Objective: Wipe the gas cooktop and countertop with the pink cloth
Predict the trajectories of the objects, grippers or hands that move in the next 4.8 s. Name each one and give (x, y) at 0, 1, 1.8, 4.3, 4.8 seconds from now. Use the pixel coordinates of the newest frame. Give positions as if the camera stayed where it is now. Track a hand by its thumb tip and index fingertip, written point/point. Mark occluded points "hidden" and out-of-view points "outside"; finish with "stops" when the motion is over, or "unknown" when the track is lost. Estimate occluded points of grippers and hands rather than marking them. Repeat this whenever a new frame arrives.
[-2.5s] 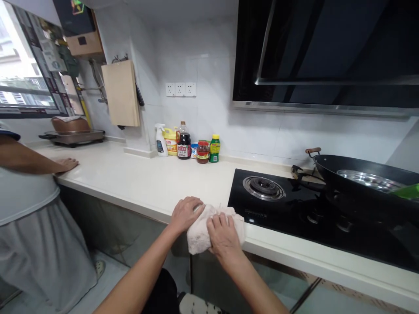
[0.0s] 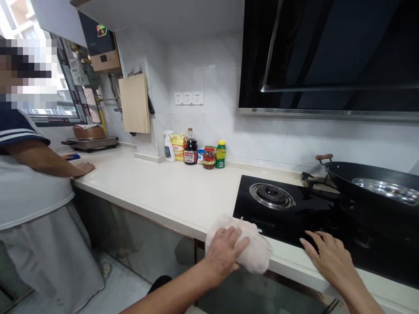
pink cloth: (239, 244) (194, 227) (187, 223) (240, 186) (232, 226)
left hand: (238, 267)/(248, 239) (198, 251)/(199, 217) (190, 235)/(193, 212) (250, 188)/(247, 180) (240, 230)/(243, 215)

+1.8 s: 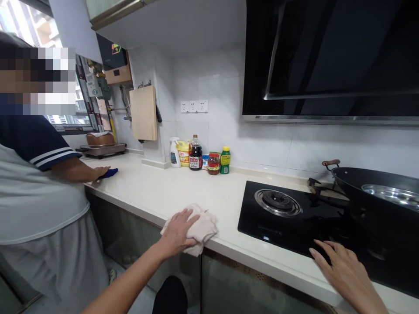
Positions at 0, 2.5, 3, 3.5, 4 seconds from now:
pink cloth: (192, 229) (245, 191) (238, 232) (246, 199) (262, 219)
left hand: (196, 241)/(198, 217) (255, 193)/(252, 186) (246, 236)/(249, 221) (260, 198)/(254, 192) (278, 225)/(273, 210)

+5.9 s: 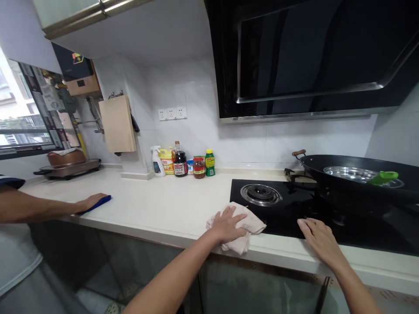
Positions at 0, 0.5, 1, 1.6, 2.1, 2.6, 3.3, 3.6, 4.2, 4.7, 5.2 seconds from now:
pink cloth: (236, 227) (189, 228) (157, 231) (246, 250) (195, 241) (183, 213) (199, 222) (191, 208) (214, 189) (219, 219) (208, 189)
left hand: (248, 234)/(246, 216) (197, 227)/(196, 216) (162, 228)/(160, 219) (262, 279)/(249, 246) (204, 251)/(199, 229) (193, 207)/(187, 201) (207, 219)/(206, 209) (199, 203)/(195, 197) (222, 186)/(216, 182) (225, 220)/(226, 207) (214, 185)/(214, 184)
right hand: (299, 225)/(297, 224) (299, 229)/(297, 224) (301, 233)/(298, 227) (303, 234)/(298, 229) (303, 237)/(298, 230) (299, 236)/(300, 228) (279, 237)/(276, 228) (259, 218)/(257, 217) (253, 212)/(252, 210) stops

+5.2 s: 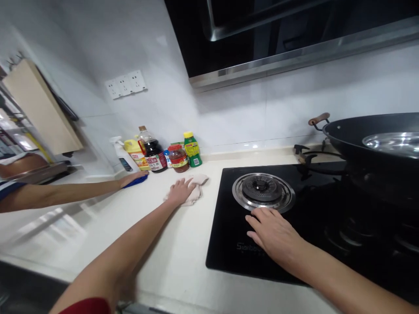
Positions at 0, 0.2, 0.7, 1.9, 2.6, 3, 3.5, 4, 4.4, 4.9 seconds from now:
pink cloth: (188, 189) (211, 179) (224, 200) (252, 252) (247, 246) (321, 255) (205, 250) (264, 260) (327, 271) (213, 285)
left hand: (195, 183)/(197, 180) (217, 180)/(214, 174) (238, 201)/(236, 189) (282, 276)/(273, 227) (170, 244)/(175, 236) (170, 252)/(174, 235) (165, 246)/(172, 234) (165, 247)/(170, 231) stops
right hand: (249, 230)/(249, 224) (249, 230)/(249, 224) (240, 226)/(241, 230) (254, 228)/(258, 232) (226, 249)/(231, 220) (295, 244)/(297, 225) (180, 258)/(189, 230) (249, 250)/(246, 238) (291, 255)/(296, 233) (194, 296)/(191, 263)

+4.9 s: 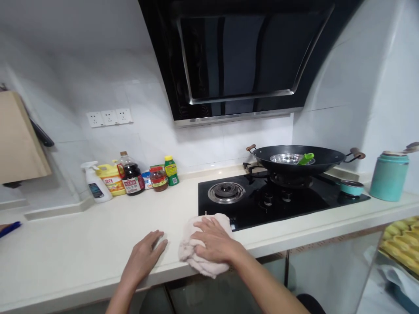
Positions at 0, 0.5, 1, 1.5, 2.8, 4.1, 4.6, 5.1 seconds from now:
pink cloth: (207, 243) (275, 229) (256, 239) (201, 253) (202, 215) (186, 196) (191, 236) (194, 217)
left hand: (164, 241)/(163, 234) (165, 241)/(164, 235) (165, 241)/(164, 234) (186, 250)/(186, 233) (207, 208)/(204, 207) (194, 192)/(191, 189) (200, 234)/(201, 220) (203, 213)/(201, 204)
right hand: (196, 251)/(190, 239) (263, 225)/(258, 216) (238, 239)/(240, 224) (180, 273)/(175, 246) (241, 227)/(238, 220) (242, 233)/(240, 223) stops

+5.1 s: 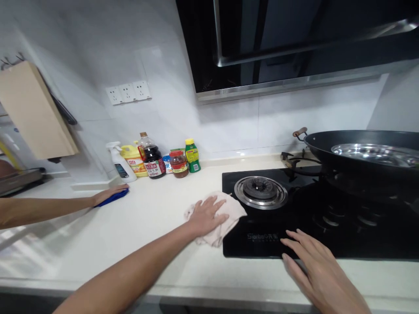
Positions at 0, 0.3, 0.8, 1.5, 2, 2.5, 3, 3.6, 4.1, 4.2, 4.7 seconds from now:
pink cloth: (216, 217) (214, 193) (171, 202) (208, 251) (161, 222) (136, 258) (235, 282) (116, 283) (145, 284) (178, 281) (271, 290)
left hand: (227, 216)/(225, 201) (223, 189)/(215, 182) (181, 196)/(175, 190) (224, 250)/(220, 226) (170, 217)/(168, 208) (151, 248)/(148, 234) (249, 310)/(242, 271) outside/(111, 268) (141, 305)/(140, 268) (177, 304)/(171, 266) (275, 290)/(274, 269)
right hand: (285, 259)/(281, 241) (285, 261)/(281, 242) (286, 261)/(282, 242) (288, 258)/(281, 243) (286, 257)/(280, 243) (287, 261)/(280, 244) (285, 259)/(279, 243) (286, 259)/(280, 243) (283, 258)/(278, 242) (286, 256)/(280, 239) outside/(264, 281)

